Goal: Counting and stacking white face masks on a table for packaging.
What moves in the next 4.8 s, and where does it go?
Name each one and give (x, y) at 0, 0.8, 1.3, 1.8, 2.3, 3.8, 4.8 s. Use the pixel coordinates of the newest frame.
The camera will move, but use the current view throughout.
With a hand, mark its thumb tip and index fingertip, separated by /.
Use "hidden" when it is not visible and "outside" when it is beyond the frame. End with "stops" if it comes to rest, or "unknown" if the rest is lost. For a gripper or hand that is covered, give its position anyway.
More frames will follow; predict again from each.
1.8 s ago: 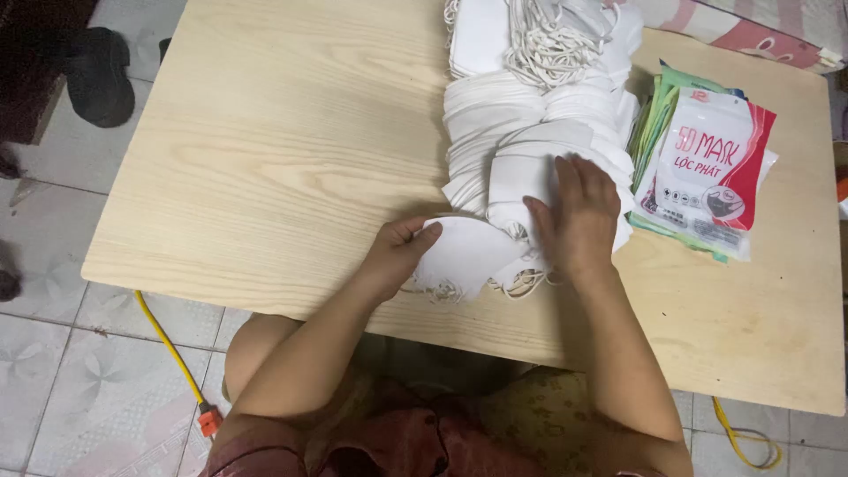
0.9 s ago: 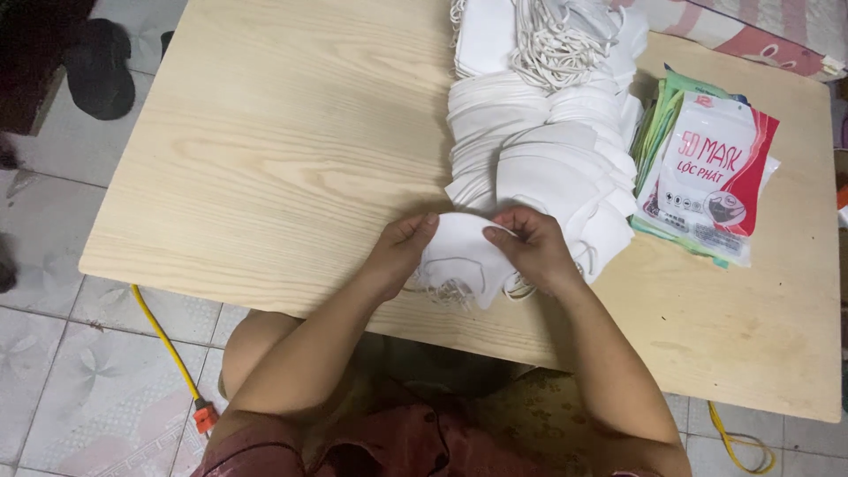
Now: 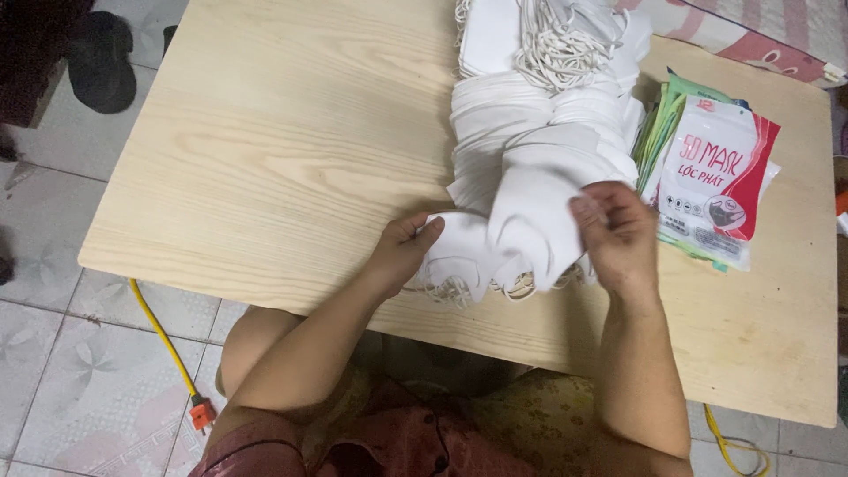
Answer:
white face mask: hidden (538, 184) (541, 186) (555, 195) (473, 245) hidden hidden
right hand: (581, 200)/(588, 194) (545, 186)/(572, 155) (544, 197)/(584, 146) (600, 178)/(602, 174) (508, 226)/(508, 221) (512, 223)/(515, 213) (507, 231)/(516, 223)

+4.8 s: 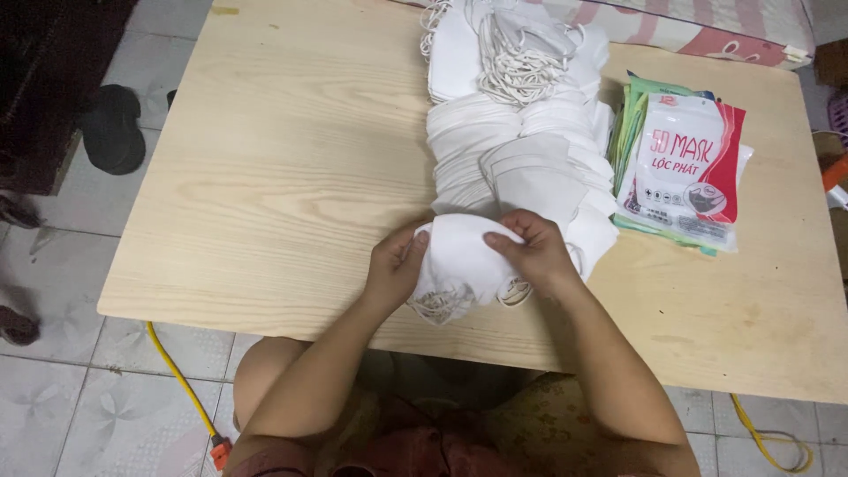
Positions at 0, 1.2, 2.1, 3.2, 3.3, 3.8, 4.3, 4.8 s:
white face mask: hidden hidden (521, 180) (463, 258) (463, 257) hidden hidden hidden
white face mask: hidden hidden hidden (523, 169) (523, 169) (518, 174) (524, 177) (550, 200)
right hand: (489, 237)/(496, 229) (584, 184)/(587, 180) (519, 185)/(540, 162) (479, 237)/(485, 234) (474, 237)/(479, 234) (504, 172)/(523, 138) (526, 173)/(555, 126) (570, 194)/(591, 166)

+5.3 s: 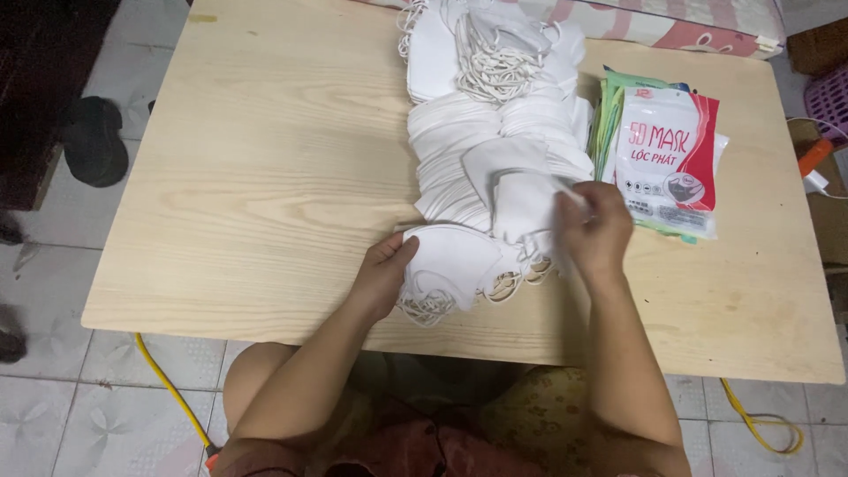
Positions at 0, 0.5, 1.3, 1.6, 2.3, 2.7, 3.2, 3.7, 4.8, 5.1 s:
white face mask: (537, 208) (467, 247) (458, 249) (454, 261) hidden hidden hidden hidden hidden hidden
white face mask: hidden (526, 196) (526, 196) (526, 196) (526, 196) (522, 209) (454, 268) hidden hidden hidden
white face mask: hidden hidden hidden hidden hidden hidden (531, 201) (527, 202) (460, 267) hidden
left hand: (415, 242)/(424, 235) (417, 238)/(427, 234) (414, 239)/(426, 234) (411, 235)/(427, 232) (420, 243)/(428, 231) (417, 249)/(424, 221) (420, 242)/(433, 247) (426, 245)/(432, 242) (423, 243)/(432, 246) (424, 243)/(432, 251)
right hand: (563, 197)/(574, 191) (501, 225)/(506, 212) (491, 228)/(492, 220) (486, 238)/(486, 227) (529, 194)/(528, 189) (548, 200)/(558, 195) (476, 248)/(478, 237) (531, 208)/(553, 172) (498, 173)/(502, 154) (494, 177)/(509, 133)

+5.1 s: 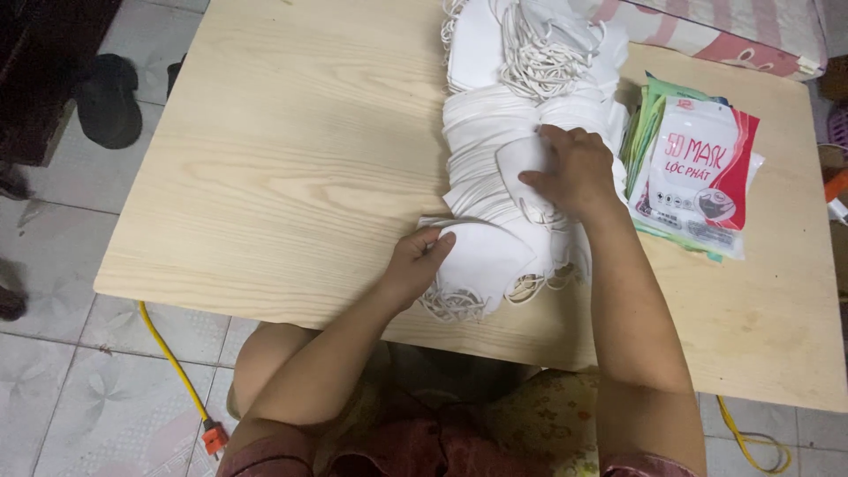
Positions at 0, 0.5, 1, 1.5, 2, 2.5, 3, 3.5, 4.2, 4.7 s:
white face mask: (534, 172) (562, 183) (486, 257) hidden hidden hidden hidden hidden hidden hidden
white face mask: hidden hidden (546, 172) (537, 172) (563, 189) (494, 256) (512, 237) (480, 264) hidden hidden
thick bundle of white face masks: hidden hidden hidden hidden hidden (497, 191) (497, 191) (497, 191) (490, 203) (585, 220)
right hand: (526, 174)/(545, 130) (583, 171)/(593, 160) (503, 244)/(506, 239) (529, 183)/(550, 130) (581, 177)/(599, 155) (519, 240)/(527, 227) (556, 217)/(558, 210) (509, 243)/(506, 230) (501, 231)/(496, 178) (596, 228)/(624, 164)

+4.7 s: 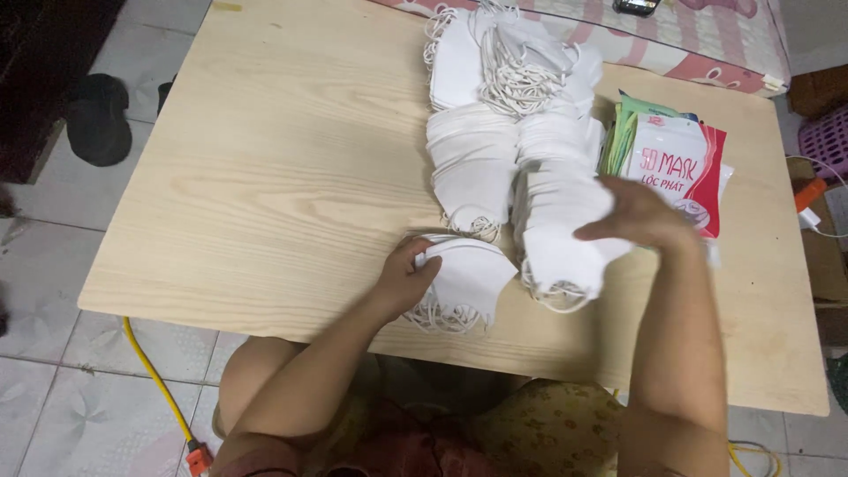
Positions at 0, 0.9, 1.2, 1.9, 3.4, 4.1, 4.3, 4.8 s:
white face mask: hidden (553, 261) (553, 261) (484, 284) hidden hidden hidden hidden
white face mask: hidden hidden hidden hidden (549, 260) (556, 257) (537, 270) (479, 293)
left hand: (437, 258)/(440, 253) (437, 251)/(440, 250) (441, 257)/(440, 251) (441, 265)/(460, 257) (435, 259)/(446, 251) (437, 259)/(448, 251) (436, 260)/(448, 250) (448, 268)/(461, 258)
right hand: (576, 239)/(600, 177) (566, 248)/(574, 232) (566, 253)/(572, 251) (500, 263)/(499, 253) (562, 251)/(572, 236) (586, 244)/(590, 239) (565, 256)/(562, 246) (485, 269)/(483, 265)

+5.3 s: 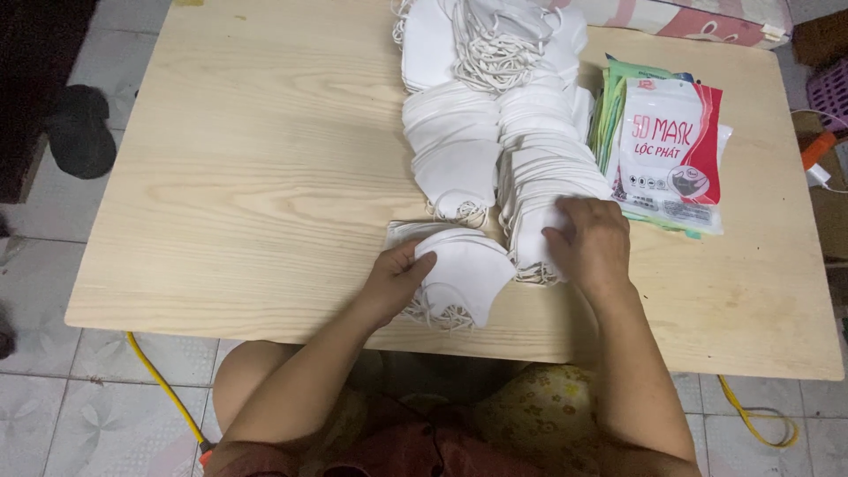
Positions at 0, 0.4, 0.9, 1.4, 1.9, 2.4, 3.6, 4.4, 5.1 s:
white face mask: (545, 236) (547, 236) (481, 285) (470, 279) hidden hidden hidden hidden hidden
white face mask: hidden hidden hidden hidden (541, 240) (504, 282) (475, 284) hidden hidden
white face mask: hidden hidden hidden hidden hidden (563, 225) (546, 231) (502, 279) (473, 288)
right hand: (549, 229)/(561, 203) (557, 225)/(560, 224) (480, 271)/(485, 251) (507, 247)/(505, 229) (555, 229)/(559, 218) (510, 278)/(509, 248) (553, 233)/(570, 199) (513, 277)/(514, 265) (557, 230)/(573, 197)

